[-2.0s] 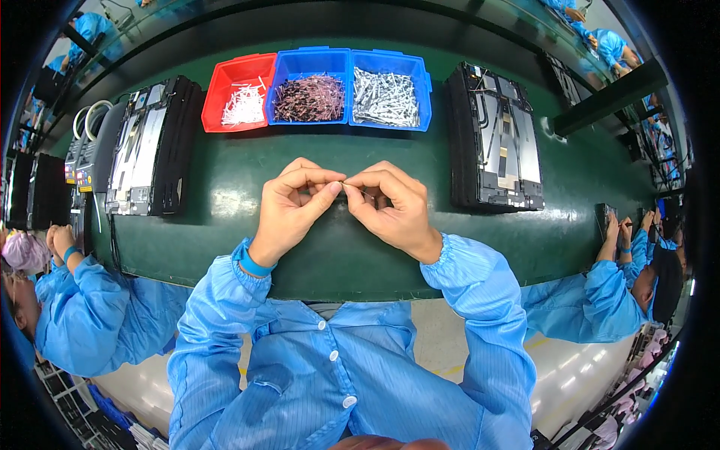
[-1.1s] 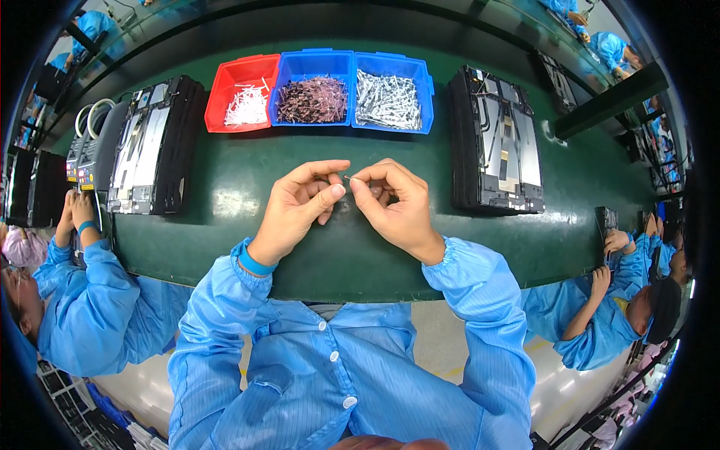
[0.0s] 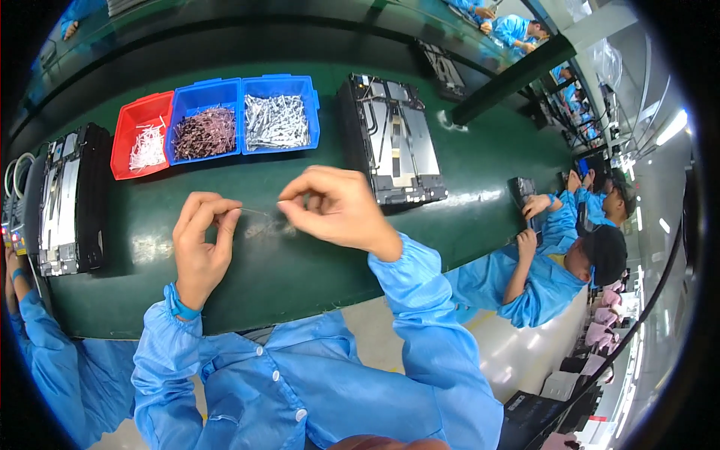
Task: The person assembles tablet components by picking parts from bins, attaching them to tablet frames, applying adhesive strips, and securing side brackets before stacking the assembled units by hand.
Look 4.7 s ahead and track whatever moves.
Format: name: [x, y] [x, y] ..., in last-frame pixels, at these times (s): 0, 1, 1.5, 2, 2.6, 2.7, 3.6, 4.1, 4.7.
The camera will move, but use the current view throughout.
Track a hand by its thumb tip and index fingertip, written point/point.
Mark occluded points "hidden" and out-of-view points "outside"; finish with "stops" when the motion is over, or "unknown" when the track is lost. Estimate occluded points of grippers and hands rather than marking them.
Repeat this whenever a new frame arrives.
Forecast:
thin dark side-button strip: [254, 210] [307, 197] [244, 201] [177, 207] [253, 260] [253, 256] [235, 247] [239, 240] [229, 247]
black tablet frame with silver panel: [441, 67] [433, 60] [432, 42] [299, 265] [264, 274] [263, 274] [277, 274] stops
left hand: [234, 212]/[233, 207] [297, 203]/[296, 200] [277, 186]/[277, 185] [160, 220]/[162, 211] [243, 276]/[241, 267] [245, 271]/[244, 264] [232, 253]/[230, 242] [225, 259]/[215, 234] [221, 251]/[221, 245]
right hand: [289, 207]/[290, 197] [450, 72]/[448, 88] [488, 84]/[477, 85] [336, 329]/[327, 315] [263, 211]/[260, 182] [264, 212]/[260, 190] [246, 258]/[242, 243] [247, 247]/[246, 240] [242, 254]/[245, 248]

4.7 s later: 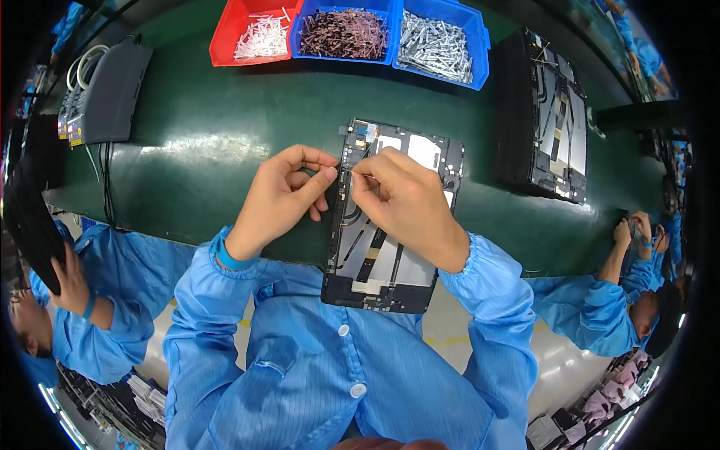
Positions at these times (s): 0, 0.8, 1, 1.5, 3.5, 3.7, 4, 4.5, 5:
small silver side bracket strip: hidden hidden hidden hidden [393, 107] [372, 135] [358, 158] [355, 163] [414, 120]
left hand: [333, 173]/[333, 166] [332, 170]/[327, 171] [331, 171]/[326, 172] [332, 171]/[329, 171] [363, 151]/[357, 149] [363, 155]/[357, 155] [353, 168]/[346, 166] [345, 164]/[346, 164] [259, 39]/[269, 48]
right hand: [359, 184]/[365, 178] [353, 186]/[364, 182] [353, 186]/[364, 182] [355, 186]/[366, 183] [399, 89]/[395, 98] [376, 131]/[379, 127] [372, 151]/[370, 134] [370, 166]/[371, 155] [416, 124]/[417, 123]

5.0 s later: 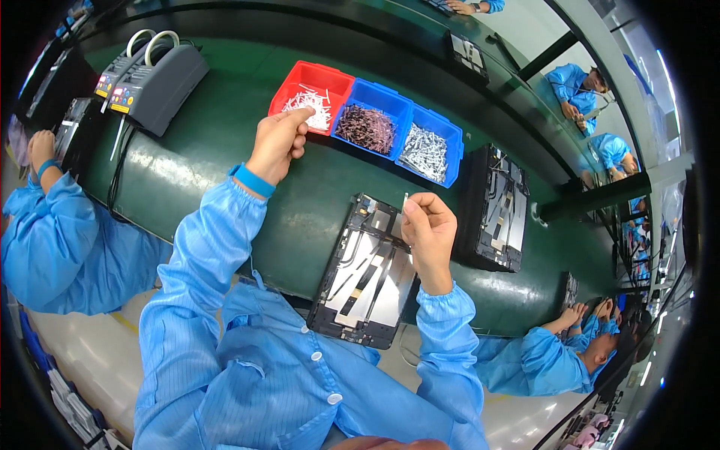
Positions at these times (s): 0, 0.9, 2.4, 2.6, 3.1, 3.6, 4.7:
black tablet frame with silver panel: [367, 271] [370, 275] [354, 177] [355, 179] [357, 180] [360, 185] [422, 238]
small silver side bracket strip: [405, 201] [398, 255] [382, 229] [381, 228] [386, 227] [392, 229] hidden
left hand: [312, 109]/[314, 119] [375, 261]/[375, 261] [339, 219]/[341, 181] [342, 220]/[344, 181] [346, 221]/[346, 181] [345, 226]/[347, 189] [419, 219]/[421, 209]
right hand: [406, 205]/[406, 204] [406, 254]/[409, 253] [383, 235]/[386, 233] [382, 234]/[387, 235] [388, 232]/[390, 232] [396, 223]/[402, 212] [475, 265]/[481, 232]

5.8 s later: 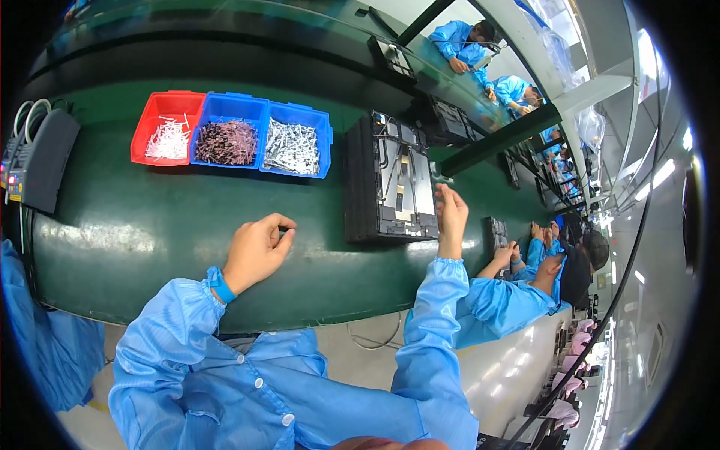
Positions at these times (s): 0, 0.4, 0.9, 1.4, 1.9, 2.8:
stack of black tablet frames: [444, 119] [444, 119] [444, 119] [431, 111] [435, 110] [428, 90]
right hand: [444, 187]/[439, 187] [436, 185]/[430, 182] [447, 132]/[438, 150] [434, 117]/[431, 124] [443, 113]/[432, 115] [462, 109]/[447, 107]

